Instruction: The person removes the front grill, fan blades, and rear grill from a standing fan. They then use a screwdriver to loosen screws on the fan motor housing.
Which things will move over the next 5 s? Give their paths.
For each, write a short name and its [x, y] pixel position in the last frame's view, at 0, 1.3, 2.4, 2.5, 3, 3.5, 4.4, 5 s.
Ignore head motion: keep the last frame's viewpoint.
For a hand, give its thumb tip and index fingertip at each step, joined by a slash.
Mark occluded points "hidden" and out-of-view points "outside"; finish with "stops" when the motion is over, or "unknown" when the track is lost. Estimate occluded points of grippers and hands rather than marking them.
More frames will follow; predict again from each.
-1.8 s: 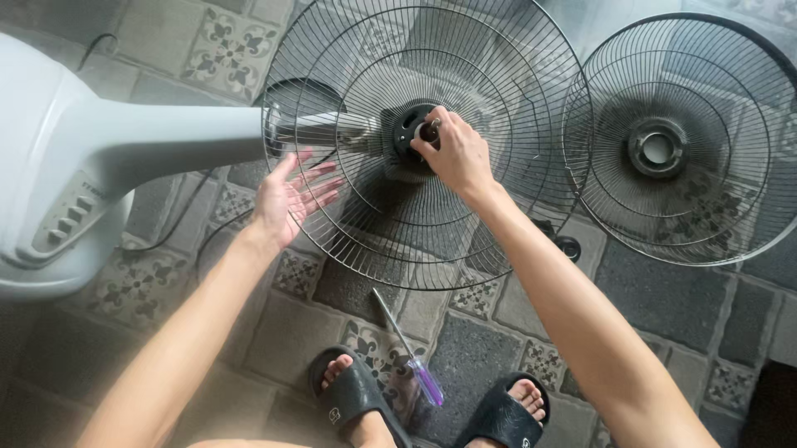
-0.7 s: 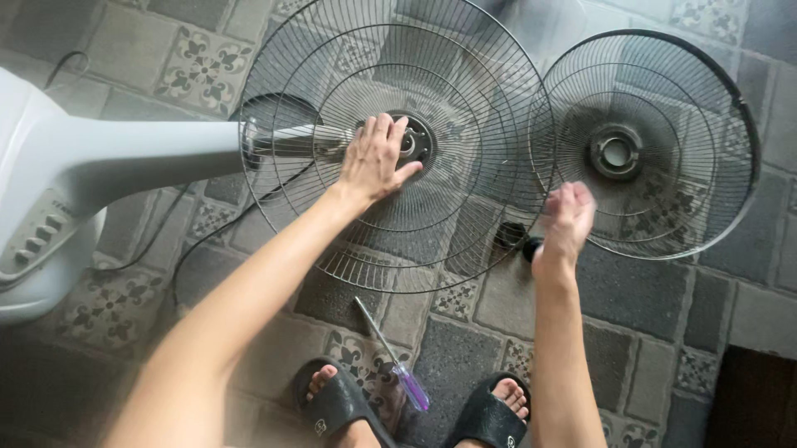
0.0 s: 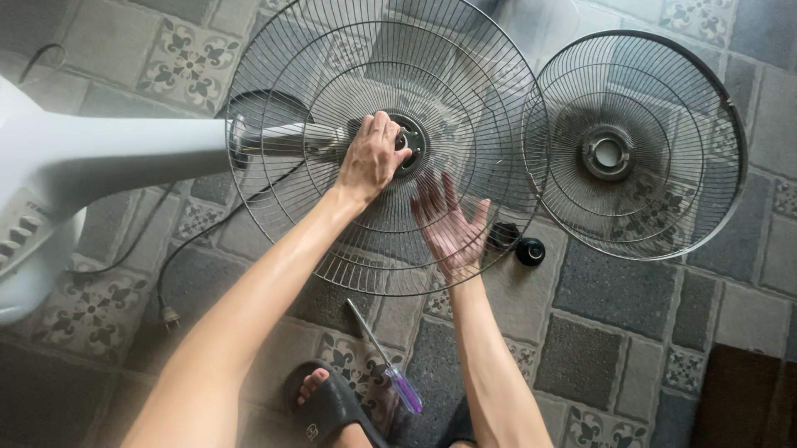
left hand: [409, 151]/[396, 134] [404, 152]/[395, 133] [408, 149]/[400, 128] [407, 149]/[399, 128] [398, 149]/[401, 112] [200, 109]/[191, 99] [282, 148]/[338, 156] [280, 147]/[334, 154]
right hand: [489, 197]/[445, 174] [542, 125]/[506, 128] [494, 139]/[452, 122] [514, 145]/[468, 130] [404, 153]/[411, 105] [392, 142]/[412, 130] stops

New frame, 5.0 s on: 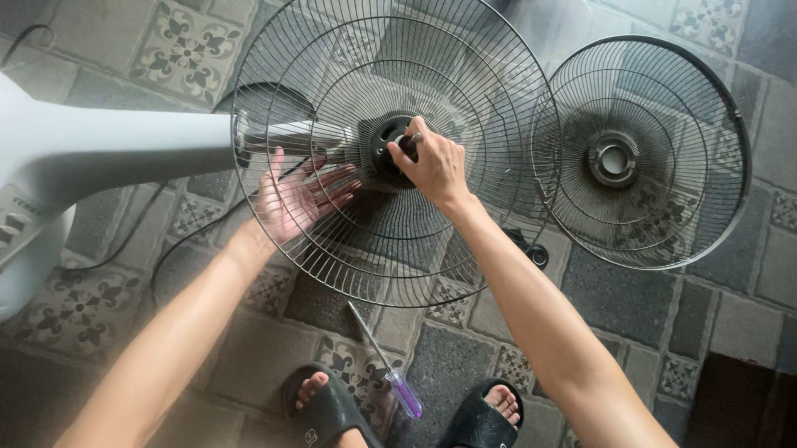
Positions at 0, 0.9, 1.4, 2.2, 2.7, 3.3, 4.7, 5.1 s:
left hand: [275, 145]/[331, 154] [264, 64]/[272, 43] [257, 63]/[270, 54] [230, 75]/[268, 91] stops
right hand: [391, 143]/[413, 136] [396, 144]/[419, 133] [391, 140]/[414, 129] [549, 137]/[529, 144] [550, 137]/[531, 151] stops

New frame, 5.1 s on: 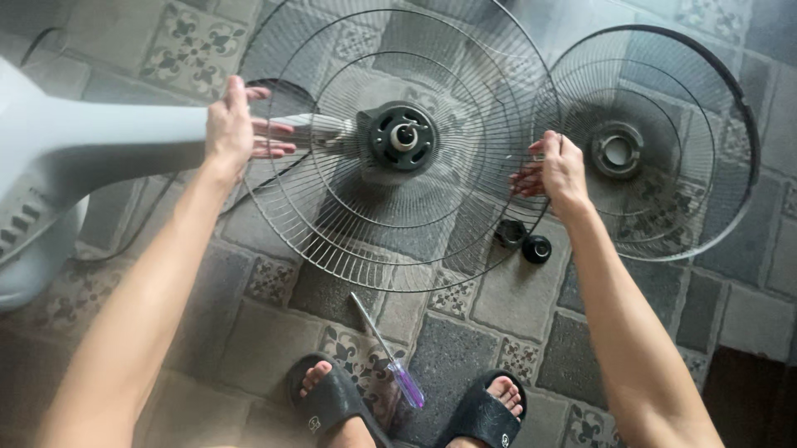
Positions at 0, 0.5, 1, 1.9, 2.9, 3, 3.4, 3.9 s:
left hand: [229, 74]/[267, 90] [227, 75]/[265, 92] outside/[271, 9] outside/[283, 17] [231, 101]/[267, 107] [231, 102]/[269, 107] [234, 104]/[269, 108] [229, 97]/[266, 102]
right hand: [552, 130]/[533, 146] [553, 128]/[535, 144] [500, 234]/[496, 223] [519, 219]/[500, 210] [567, 116]/[549, 112] [567, 111]/[552, 107] [575, 114]/[557, 109] [574, 114]/[555, 110]

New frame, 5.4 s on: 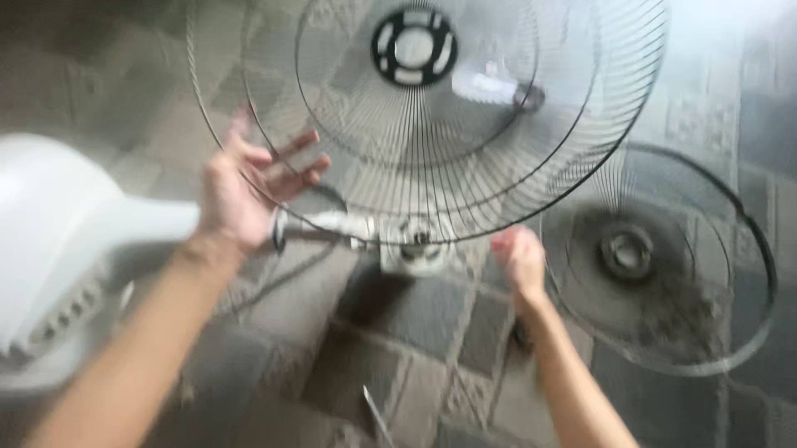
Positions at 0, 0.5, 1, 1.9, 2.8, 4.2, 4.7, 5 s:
rear wire fan grill with black slotted hub: [413, 47] [400, 46] [384, 67] [378, 86] [356, 117] stops
purple-handled screwdriver: [380, 421] [380, 421] [380, 421] [380, 421] [380, 421] [380, 421] [380, 421] outside
left hand: [257, 149]/[245, 107] [338, 132]/[312, 111] [345, 146]/[319, 130] [345, 165]/[319, 153] [365, 190]/[361, 170] [381, 254]/[387, 210] stops
right hand: [518, 232]/[504, 235] [464, 239]/[482, 221] [454, 253]/[474, 235] [457, 264]/[478, 245] [462, 247]/[479, 226] [468, 239]/[473, 217] [391, 379]/[407, 373] outside/[429, 447]

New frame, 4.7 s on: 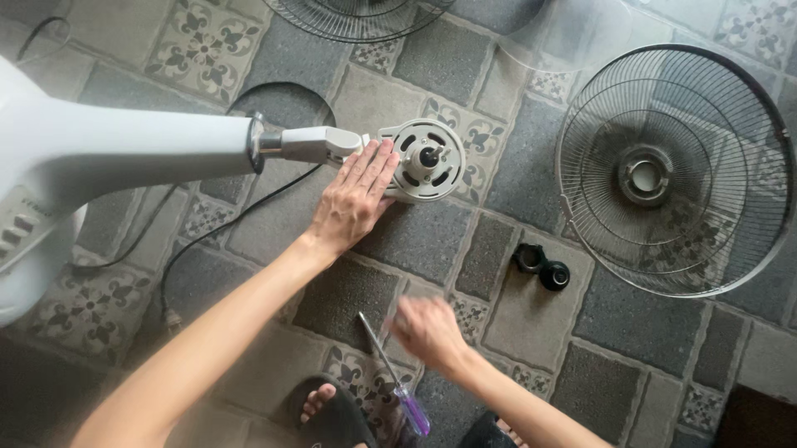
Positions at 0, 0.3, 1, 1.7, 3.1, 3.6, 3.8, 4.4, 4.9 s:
purple-handled screwdriver: [395, 377] [396, 371] [486, 277] [596, 108] [592, 131] [595, 132] [589, 135] [597, 141] [572, 169]
left hand: [385, 199]/[393, 152] [386, 194]/[394, 148] [385, 195]/[393, 150] [404, 199]/[404, 141] [372, 179]/[399, 128] [398, 189]/[385, 125] [386, 181]/[385, 124] [370, 185]/[386, 130] [374, 187]/[386, 131]
right hand: [393, 319]/[409, 313] [399, 393]/[425, 368] [490, 295]/[491, 278] [616, 109]/[638, 81] [638, 96]/[656, 94] [637, 94]/[649, 92] [628, 99]/[639, 101] [649, 120]/[665, 116] [575, 151]/[599, 130]

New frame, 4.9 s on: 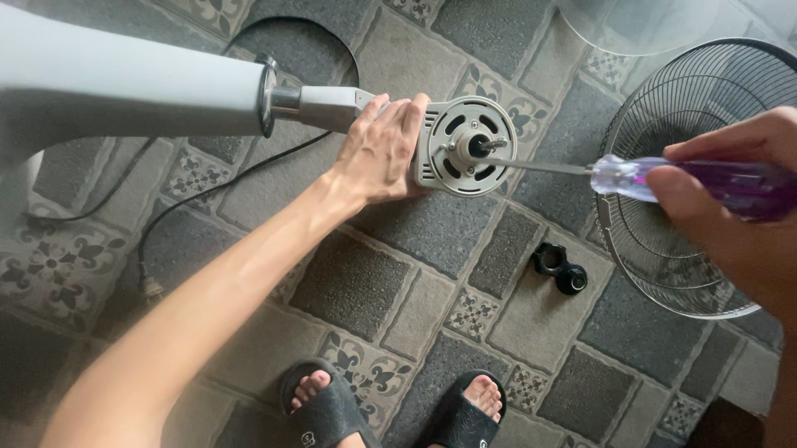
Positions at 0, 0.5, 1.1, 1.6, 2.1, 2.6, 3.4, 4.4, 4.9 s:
purple-handled screwdriver: [616, 175] [606, 183] [583, 165] [572, 154] [550, 135] [554, 134] [547, 132] stops
right hand: [661, 173]/[688, 153] [639, 174]/[665, 157] [611, 157]/[640, 138] [598, 130]/[627, 127] [559, 123]/[599, 119] [577, 156]/[601, 130] [554, 124]/[584, 88] [565, 107]/[580, 81] [569, 100]/[585, 70]

